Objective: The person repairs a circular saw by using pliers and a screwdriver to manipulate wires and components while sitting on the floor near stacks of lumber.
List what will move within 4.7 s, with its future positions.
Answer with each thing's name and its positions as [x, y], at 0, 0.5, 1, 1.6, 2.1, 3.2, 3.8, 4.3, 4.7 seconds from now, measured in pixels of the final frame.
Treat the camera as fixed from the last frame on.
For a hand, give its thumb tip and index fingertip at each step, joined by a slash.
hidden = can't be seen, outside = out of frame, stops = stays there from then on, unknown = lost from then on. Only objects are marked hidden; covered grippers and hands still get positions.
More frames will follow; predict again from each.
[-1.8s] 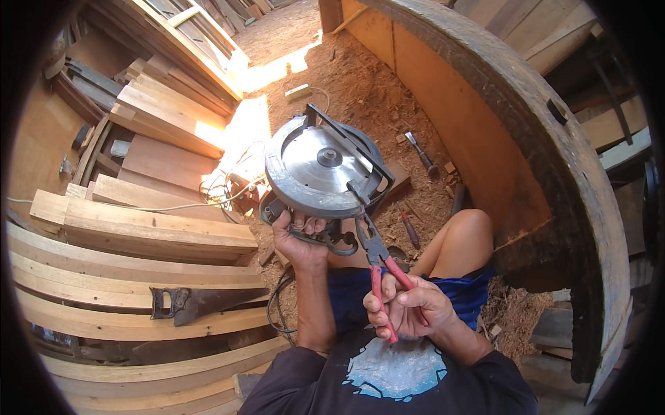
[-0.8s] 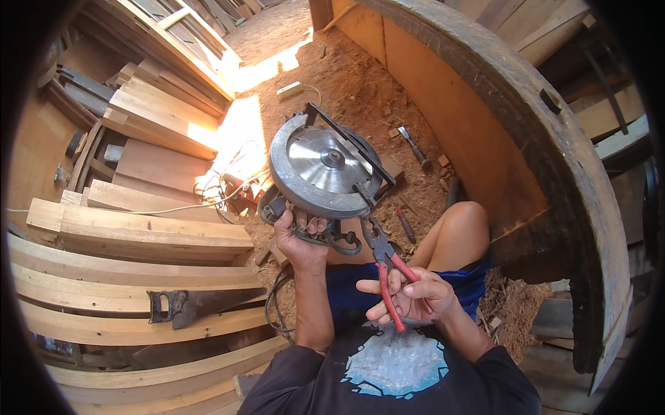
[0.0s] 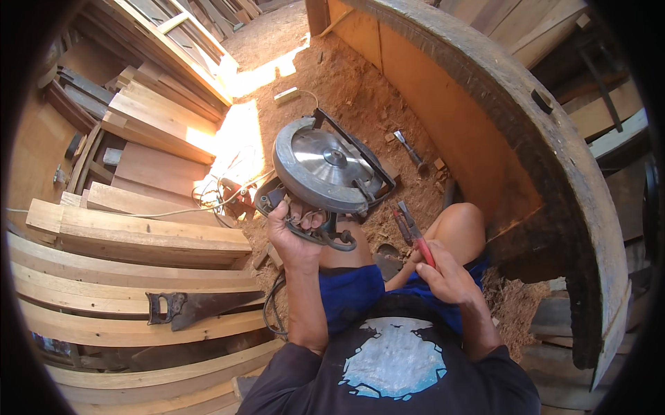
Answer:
circular saw: [327, 176] [327, 186] [348, 191] [358, 186] [367, 186] [323, 215] [305, 214] [308, 208] [305, 205]
red-handled pliers: [417, 237] [379, 282] [379, 282] [379, 282] [379, 282] hidden hidden hidden hidden
left hand: [278, 204]/[285, 203] [271, 218]/[281, 225] [305, 210]/[311, 215] [347, 192]/[337, 187] [324, 195]/[327, 209] [261, 242]/[268, 213] [241, 247]/[259, 218] [243, 232]/[264, 213] [242, 229]/[262, 211]
right hand: [421, 266]/[417, 258] [396, 225]/[402, 203] [411, 176]/[431, 132] [342, 159]/[355, 89] [394, 144]/[399, 105] [387, 191]/[383, 191] [365, 185]/[358, 179] [361, 248]/[369, 186] [382, 234]/[378, 186]

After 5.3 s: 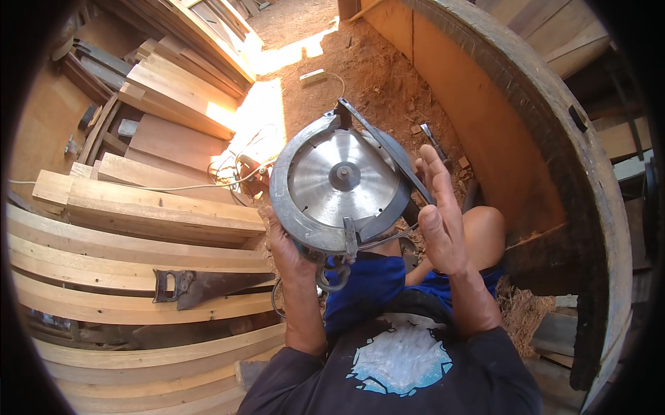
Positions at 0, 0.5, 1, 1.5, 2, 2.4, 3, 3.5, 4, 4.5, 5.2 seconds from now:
circular saw: [339, 189] [343, 193] [347, 188] [359, 184] [383, 187] [380, 186] [362, 190] [373, 190] [375, 188] [357, 197] [361, 196]
left hand: [265, 207]/[288, 186] [263, 213]/[287, 192] [265, 207]/[288, 186] [279, 217]/[304, 192] [310, 211]/[314, 186] [305, 213]/[310, 186] [273, 223]/[302, 199] [287, 218]/[304, 186] [294, 213]/[309, 182] [283, 211]/[292, 187] [297, 200]/[300, 180]
right hand: [437, 207]/[431, 153] [416, 172]/[398, 171] [425, 230]/[418, 240] [396, 238]/[398, 255] [427, 235]/[430, 245] [423, 237]/[428, 240] [413, 185]/[402, 183] [422, 188]/[412, 186] [408, 243]/[413, 248] [396, 245]/[392, 260] [397, 245]/[397, 262]

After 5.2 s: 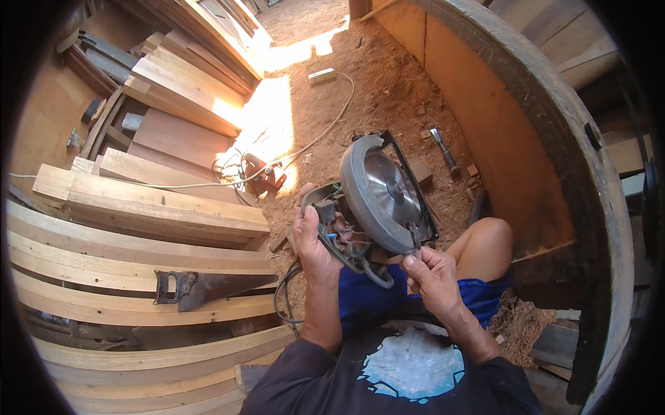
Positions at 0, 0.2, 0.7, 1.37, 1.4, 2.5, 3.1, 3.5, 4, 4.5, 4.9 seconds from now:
circular saw: [372, 205] [368, 203] [334, 203] [328, 203] [332, 203] [327, 201] [328, 198] stops
left hand: [306, 207]/[309, 185] [298, 204]/[304, 183] [256, 214]/[270, 192] [257, 194]/[272, 180] [259, 193]/[274, 179] [251, 204]/[264, 187] [256, 198]/[269, 183] [256, 193]/[270, 179] [259, 187]/[272, 176] stops
right hand: [406, 256]/[405, 273] [404, 253]/[398, 269] [427, 203]/[431, 205] [419, 245]/[419, 239] [419, 245]/[420, 240] [398, 249]/[396, 247] [386, 259]/[386, 256] [384, 254]/[386, 253] [386, 254]/[387, 253] [387, 254]/[392, 241] [395, 227]/[397, 232]

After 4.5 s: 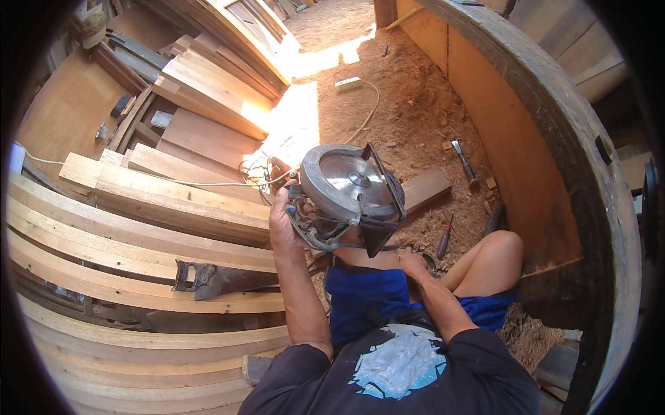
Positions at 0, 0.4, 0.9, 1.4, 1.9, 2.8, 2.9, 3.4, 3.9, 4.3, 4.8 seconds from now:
circular saw: [346, 195] [349, 196] [365, 193] [378, 194] [395, 201] stops
red-handled pliers: hidden [416, 238] [475, 242] [465, 270] [444, 285] [433, 286] [437, 288] [432, 284] [440, 285] [435, 284] [442, 285]
left hand: [283, 185]/[296, 176] [284, 187]/[297, 178] [299, 179]/[311, 172] [315, 181]/[323, 172] [333, 185]/[336, 172] [336, 187]/[339, 172] stops
right hand: [405, 261]/[411, 248] [414, 234]/[416, 239] [484, 246]/[467, 236] [451, 326]/[442, 281] [456, 347]/[438, 310] [448, 334]/[429, 317] [451, 334]/[433, 313] [454, 329]/[437, 325] [457, 327]/[442, 325] [458, 326]/[435, 317] [453, 328]/[437, 326]

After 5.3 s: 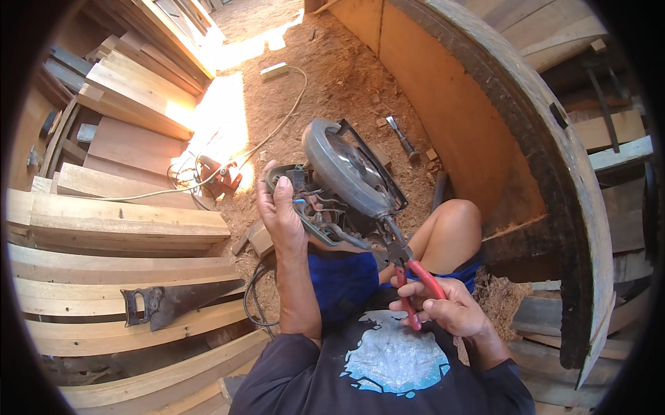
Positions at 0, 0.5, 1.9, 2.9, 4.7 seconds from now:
right hand: [426, 308]/[401, 290] [433, 298]/[419, 302] [433, 296]/[418, 305] [431, 302]/[402, 295] [436, 301]/[411, 294]

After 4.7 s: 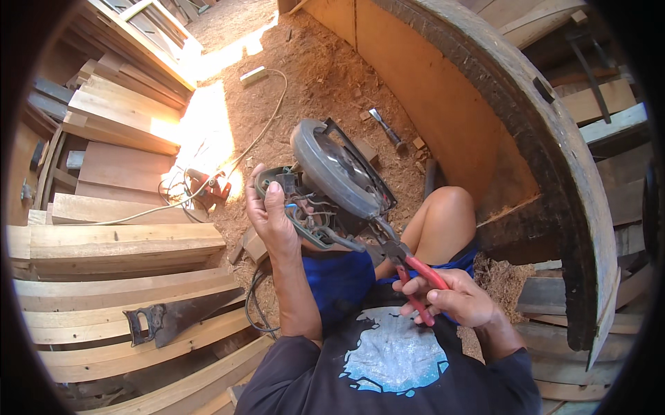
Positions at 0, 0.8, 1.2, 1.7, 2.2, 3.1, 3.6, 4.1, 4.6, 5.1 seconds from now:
circular saw: [329, 184] [332, 183] [288, 188] [268, 215] [346, 209] [393, 225] [404, 223] [404, 224] [403, 223] [396, 221]
red-handled pliers: [403, 262] [396, 262] [413, 211] [365, 242] hidden hidden hidden hidden hidden hidden
left hand: [271, 183]/[265, 165] [275, 177]/[270, 158] [216, 179]/[222, 168] [200, 204]/[211, 185] [284, 182]/[294, 158] [370, 162]/[378, 153] [384, 164]/[390, 163] [364, 211]/[369, 181] [367, 212]/[366, 187] [347, 222]/[348, 195]
right hand: [431, 295]/[404, 290] [425, 297]/[409, 303] [413, 233]/[404, 231] [365, 205]/[366, 202] [392, 149]/[383, 133] [468, 209]/[462, 202] [469, 205]/[463, 201] [469, 203]/[463, 200] [460, 165]/[457, 149] [390, 172]/[385, 167]

